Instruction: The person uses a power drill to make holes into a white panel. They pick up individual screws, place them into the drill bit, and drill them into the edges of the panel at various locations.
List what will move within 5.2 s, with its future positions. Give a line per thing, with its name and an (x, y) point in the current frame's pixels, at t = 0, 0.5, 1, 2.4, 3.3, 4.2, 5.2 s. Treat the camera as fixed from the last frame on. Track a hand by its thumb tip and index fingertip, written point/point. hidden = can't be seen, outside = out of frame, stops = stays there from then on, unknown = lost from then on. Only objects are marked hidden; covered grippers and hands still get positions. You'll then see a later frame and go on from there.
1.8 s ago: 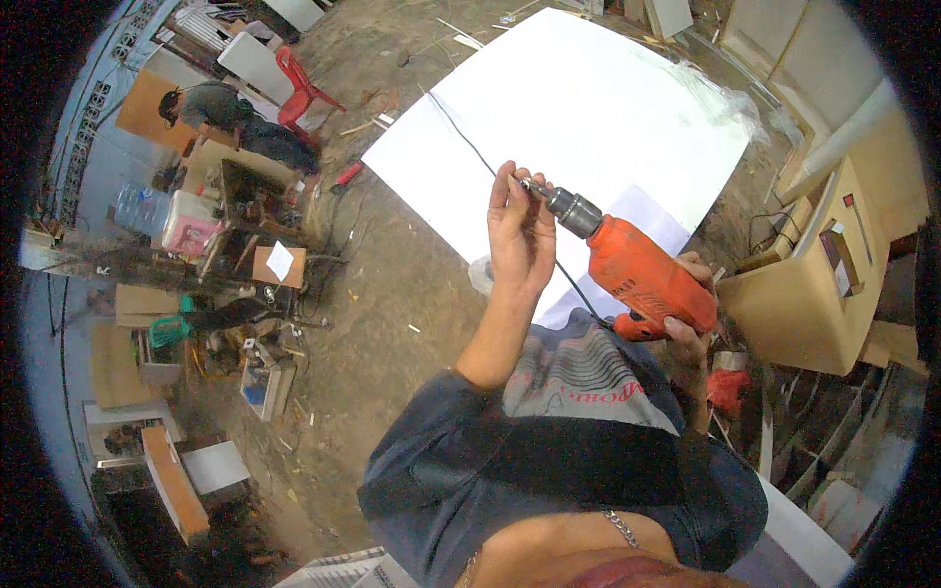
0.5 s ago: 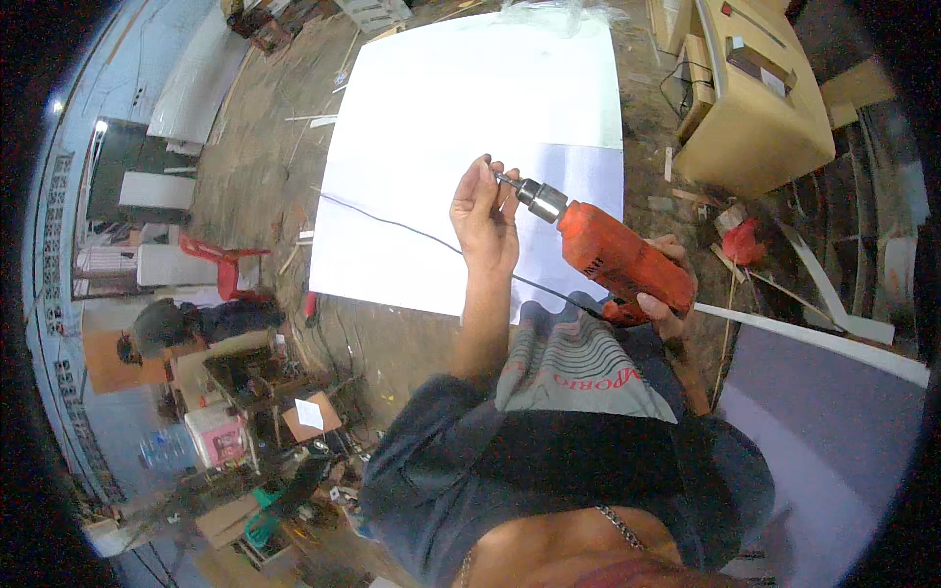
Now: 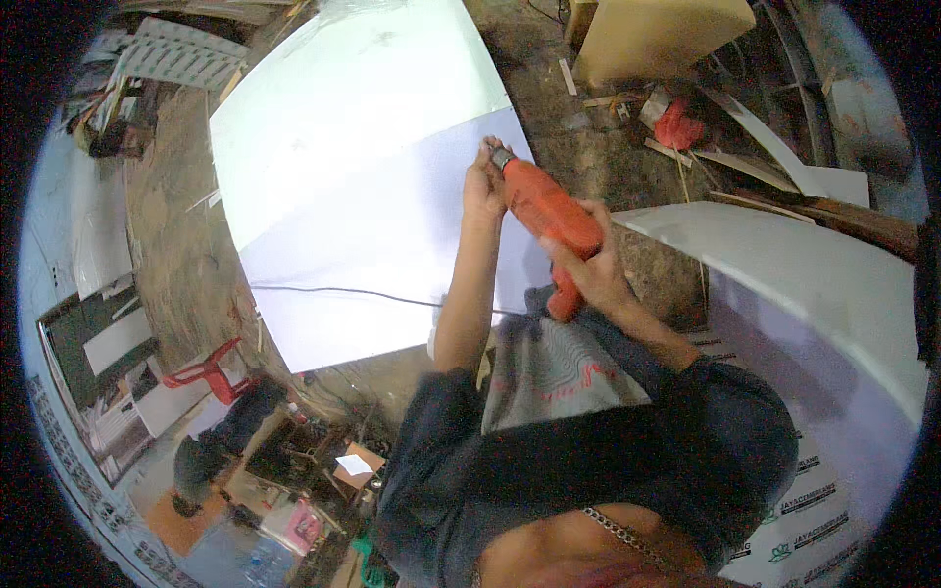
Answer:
orange corded power drill: (544, 209) (538, 140) (544, 134) (529, 114) (529, 118) (525, 117) (605, 121)
small dark screw: (459, 187) (499, 156) (509, 148) (516, 152) hidden (526, 148) (526, 148)
left hand: (479, 147)/(491, 142) (500, 125)/(507, 125) (511, 121)/(518, 120) (511, 127)/(518, 122) (517, 107)/(526, 106) (514, 108)/(523, 107) (427, 325)/(425, 327)
right hand: (547, 247)/(568, 213) (535, 170)/(560, 141) (538, 158)/(563, 133) (521, 131)/(544, 111) (520, 122)/(538, 102) (511, 112)/(530, 98) (620, 113)/(613, 103)

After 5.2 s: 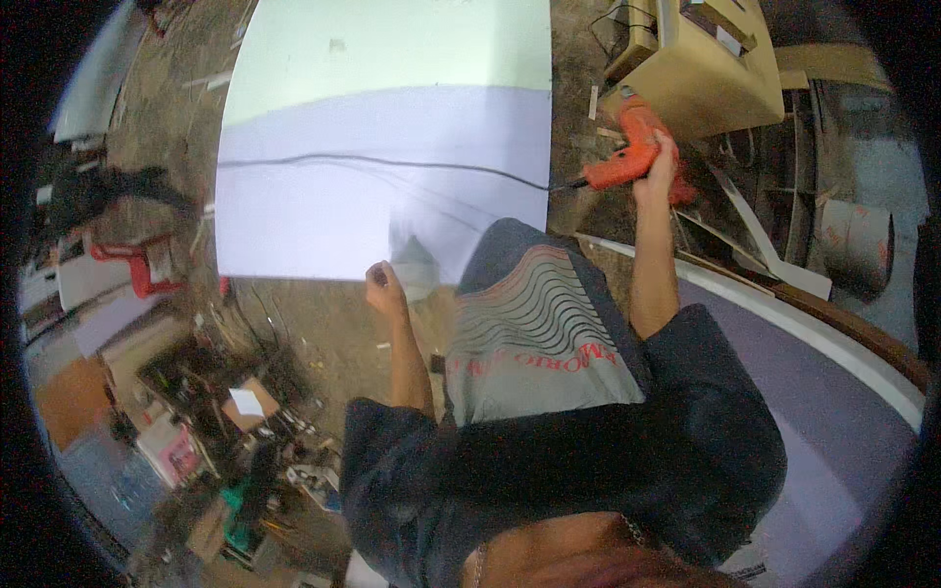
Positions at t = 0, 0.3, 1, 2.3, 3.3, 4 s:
orange corded power drill: (640, 135) (673, 157) (720, 188) (579, 157) (581, 153) (576, 132)
left hand: (387, 264)/(383, 266) (391, 304)/(386, 304) (404, 284)/(403, 286) (389, 318)/(384, 309) (397, 313)/(391, 305) (408, 304)/(395, 302)
right hand: (658, 133)/(652, 125) (700, 187)/(678, 155) (747, 240)/(728, 192) (593, 164)/(595, 166) (592, 160)/(596, 163) (577, 133)/(588, 140)

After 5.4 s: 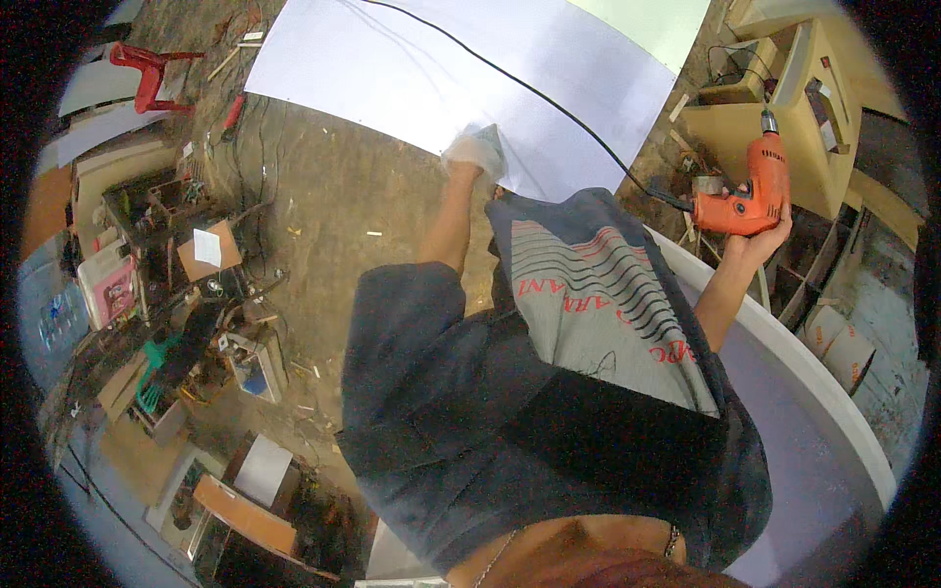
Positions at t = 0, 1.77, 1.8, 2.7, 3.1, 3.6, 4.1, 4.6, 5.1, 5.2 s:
orange corded power drill: (765, 182) (711, 201) (711, 193) (710, 185) (735, 151) (698, 141) (689, 129) (688, 132) stops
small dark screw: hidden (572, 48) (572, 39) (571, 21) (661, 26) (654, 107) (642, 118) (645, 125) (640, 129) (639, 130)
left hand: (483, 160)/(478, 151) (561, 42)/(568, 31) (561, 39)/(569, 28) (580, 24)/outside (667, 25)/(670, 29) (652, 100)/(657, 107) (641, 115)/(644, 121) (641, 123)/(649, 127) (634, 128)/(644, 131) (633, 129)/(642, 132)
right hand: (786, 206)/(777, 184) (741, 276)/(750, 203) (742, 275)/(751, 201) (736, 261)/(741, 194) (737, 195)/(741, 175) (692, 152)/(708, 157) (680, 133)/(702, 143) (683, 138)/(701, 144) (678, 143)/(695, 150) (678, 142)/(695, 148)

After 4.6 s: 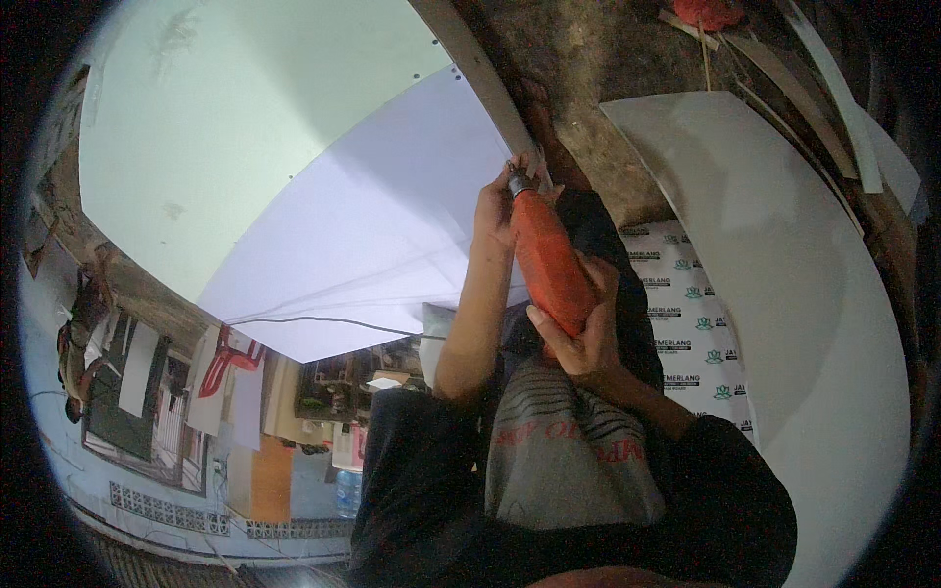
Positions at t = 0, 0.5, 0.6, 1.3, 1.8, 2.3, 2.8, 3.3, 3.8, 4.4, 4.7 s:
orange corded power drill: (547, 257) (549, 260) (549, 259) (536, 258) (528, 255) (529, 253) (530, 252) (535, 253) (532, 251) (536, 241) (547, 239)
left hand: (506, 163)/(519, 159) (508, 170)/(521, 166) (508, 170)/(520, 166) (508, 198)/(541, 184) (521, 220)/(516, 184) (498, 196)/(530, 192) (536, 230)/(510, 184) (547, 238)/(513, 190) (546, 232)/(513, 189) (549, 224)/(514, 178) (553, 218)/(516, 172)
right hand: (540, 314)/(582, 254) (543, 314)/(581, 258) (542, 313)/(580, 257) (522, 307)/(563, 254) (511, 303)/(555, 251) (509, 303)/(552, 248) (513, 301)/(554, 246) (517, 300)/(571, 250) (520, 294)/(565, 253) (519, 283)/(565, 242) (529, 279)/(579, 235)

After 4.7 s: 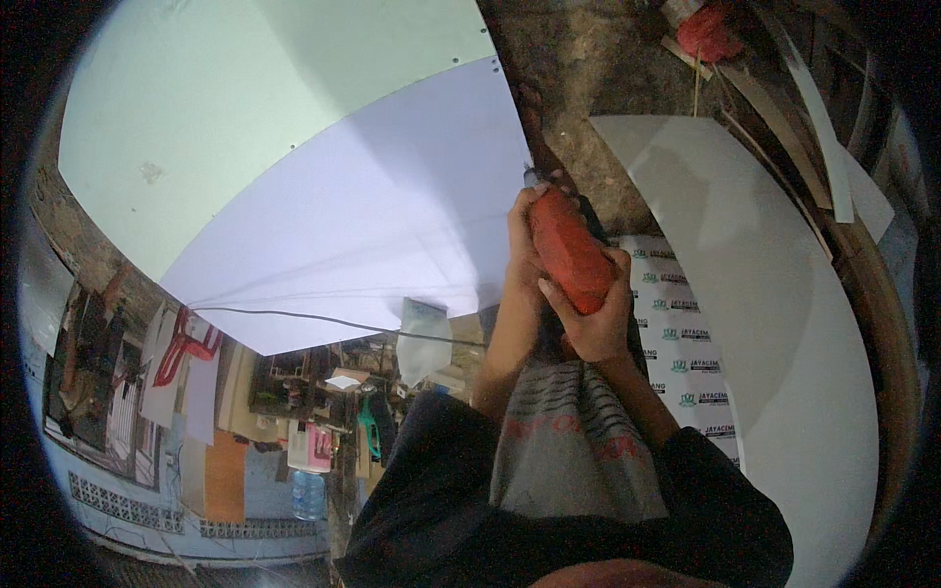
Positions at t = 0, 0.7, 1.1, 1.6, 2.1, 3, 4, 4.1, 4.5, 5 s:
orange corded power drill: (566, 248) (559, 247) (578, 300) (589, 417) (595, 483) (660, 499) (613, 531) (619, 544) (613, 565) (625, 562)
left hand: (573, 230)/(544, 181) (554, 221)/(546, 181) (548, 245)/(553, 226) (408, 378)/(408, 368) (435, 308)/(426, 303) (417, 359)/(414, 353) (398, 463)/(390, 455) (402, 401)/(400, 397) (424, 305)/(419, 304) (422, 301)/(418, 296)
right hand: (545, 286)/(594, 247) (536, 286)/(584, 243) (569, 357)/(602, 304) (588, 437)/(591, 395) (597, 488)/(612, 456) (654, 484)/(655, 460) (615, 532)/(621, 538) (619, 531)/(625, 537) (614, 535)/(620, 545) (615, 527)/(632, 537)

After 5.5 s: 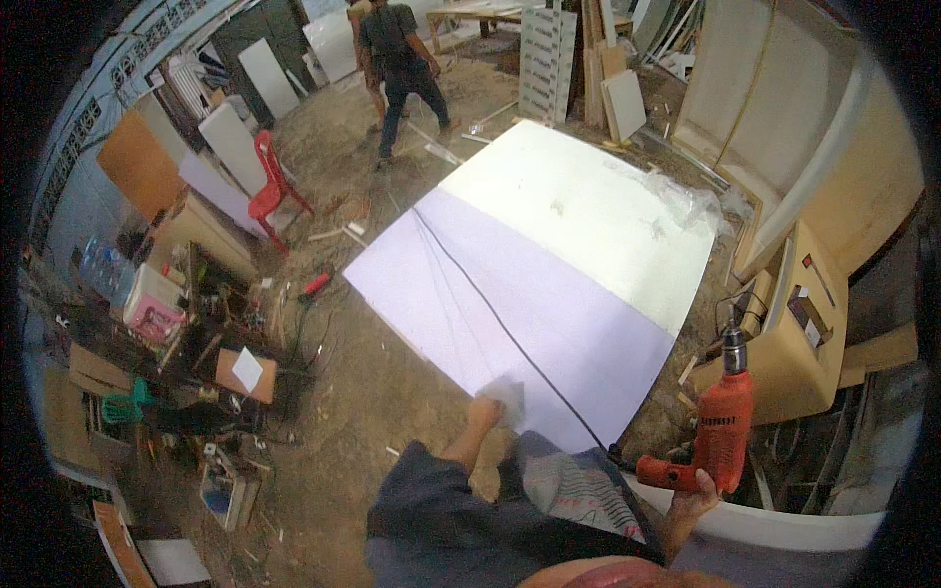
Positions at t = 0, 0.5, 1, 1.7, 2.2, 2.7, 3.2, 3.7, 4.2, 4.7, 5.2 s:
orange corded power drill: (723, 423) (705, 428) (679, 457) (683, 461) (690, 458) (682, 455) (607, 474) (600, 465) (626, 446) (631, 436) (633, 431)
small dark screw: hidden hidden (683, 360) (701, 365) (711, 363) (689, 369) (614, 431) (598, 440) (618, 424) stops
left hand: (501, 407)/(498, 404) (508, 367)/(503, 360) (673, 346)/(679, 341) (696, 361)/(700, 349) (707, 355)/(712, 346) (687, 361)/(693, 370) (614, 424)/(616, 431) (601, 438)/(598, 443) (618, 421)/(619, 426) stops
right hand: (704, 471)/(720, 464) (698, 476)/(712, 465) (693, 491)/(707, 476) (686, 483)/(701, 465) (684, 481)/(700, 461) (665, 479)/(683, 462) (588, 475)/(611, 480) (583, 465)/(602, 475) (613, 446)/(630, 455) (618, 435)/(636, 445) (620, 427)/(637, 440)

